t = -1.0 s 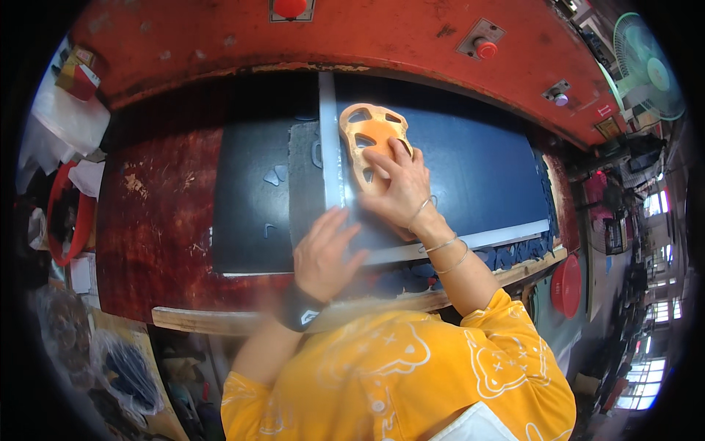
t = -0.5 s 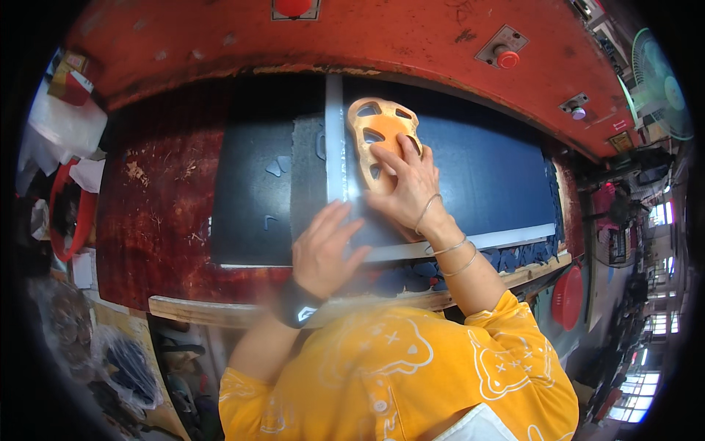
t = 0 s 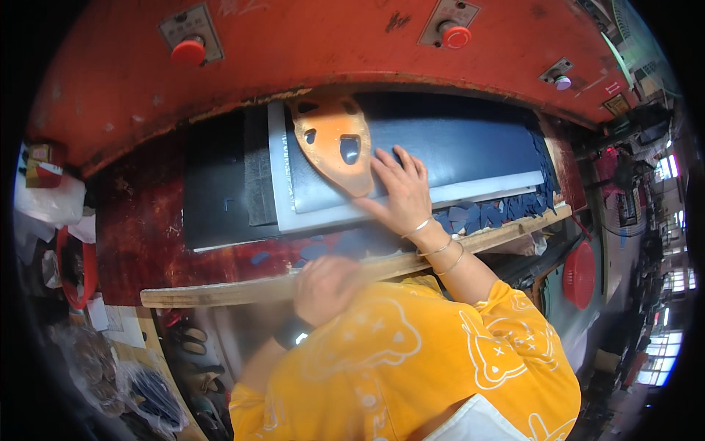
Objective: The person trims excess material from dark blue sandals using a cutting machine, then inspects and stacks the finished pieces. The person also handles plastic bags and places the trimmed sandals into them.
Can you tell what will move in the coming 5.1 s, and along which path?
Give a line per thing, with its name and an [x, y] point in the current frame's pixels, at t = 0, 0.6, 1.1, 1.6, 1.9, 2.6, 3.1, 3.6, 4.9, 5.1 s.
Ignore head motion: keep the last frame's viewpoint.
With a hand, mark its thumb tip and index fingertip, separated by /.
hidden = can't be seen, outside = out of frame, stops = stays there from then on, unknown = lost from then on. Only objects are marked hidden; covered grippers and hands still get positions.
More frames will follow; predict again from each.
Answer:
orange cutting die: [334, 143] [334, 143] [334, 143] [334, 143] [334, 143] [393, 170] [403, 155] [410, 141] stops
dark red sliding press table with wooden rail: [325, 237] [339, 167] [348, 152] [350, 161] [343, 217] [354, 287] [354, 287] [372, 221] [268, 140] [571, 209]
left hand: [352, 277]/[351, 264] [330, 179]/[325, 178] [329, 162]/[322, 165] [334, 172]/[325, 180] [341, 218]/[334, 227] [374, 269]/[333, 231] [366, 256]/[341, 219] [400, 248]/[403, 234] [385, 177]/[374, 176] [308, 298]/[293, 297]
right hand: [365, 206]/[378, 161] [561, 62]/[577, 74] [429, 172]/[428, 153] [430, 188]/[431, 167] [382, 181]/[382, 134] [414, 230]/[403, 167] [407, 214]/[403, 170] [543, 87]/[565, 88] [407, 204]/[398, 166] [310, 276]/[277, 237]

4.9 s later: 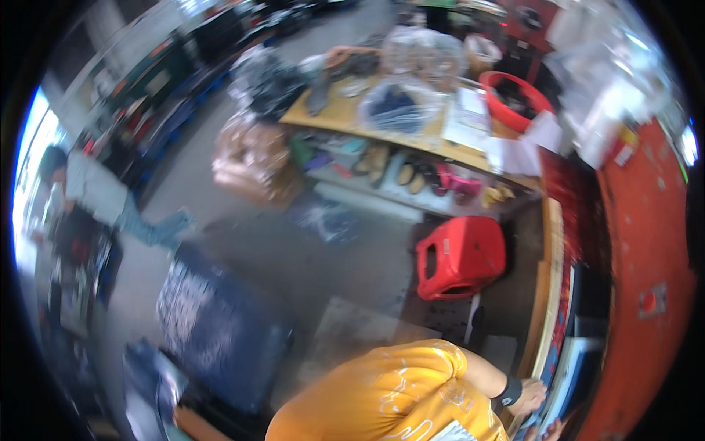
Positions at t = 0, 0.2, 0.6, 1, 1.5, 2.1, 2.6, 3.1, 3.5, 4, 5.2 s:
dark red sliding press table with wooden rail: [567, 325] outside outside outside outside outside [514, 346] [501, 352] [509, 323] stops
left hand: [526, 413]/[530, 405] [483, 334]/[490, 322] [213, 373]/[214, 371] [320, 428]/[323, 427] [311, 411]/[313, 409] [266, 314]/[269, 310] [466, 416]/[475, 414] [458, 421]/[455, 409] [445, 427]/[467, 423] unknown
right hand: [529, 425]/[546, 421] [535, 352]/[558, 334] [491, 231]/[505, 208] [485, 192]/[500, 173] [481, 184]/[495, 168] [500, 231]/[511, 209] outside outside [457, 417]/[482, 407] [468, 317]/[476, 295] [504, 176]/[516, 170]

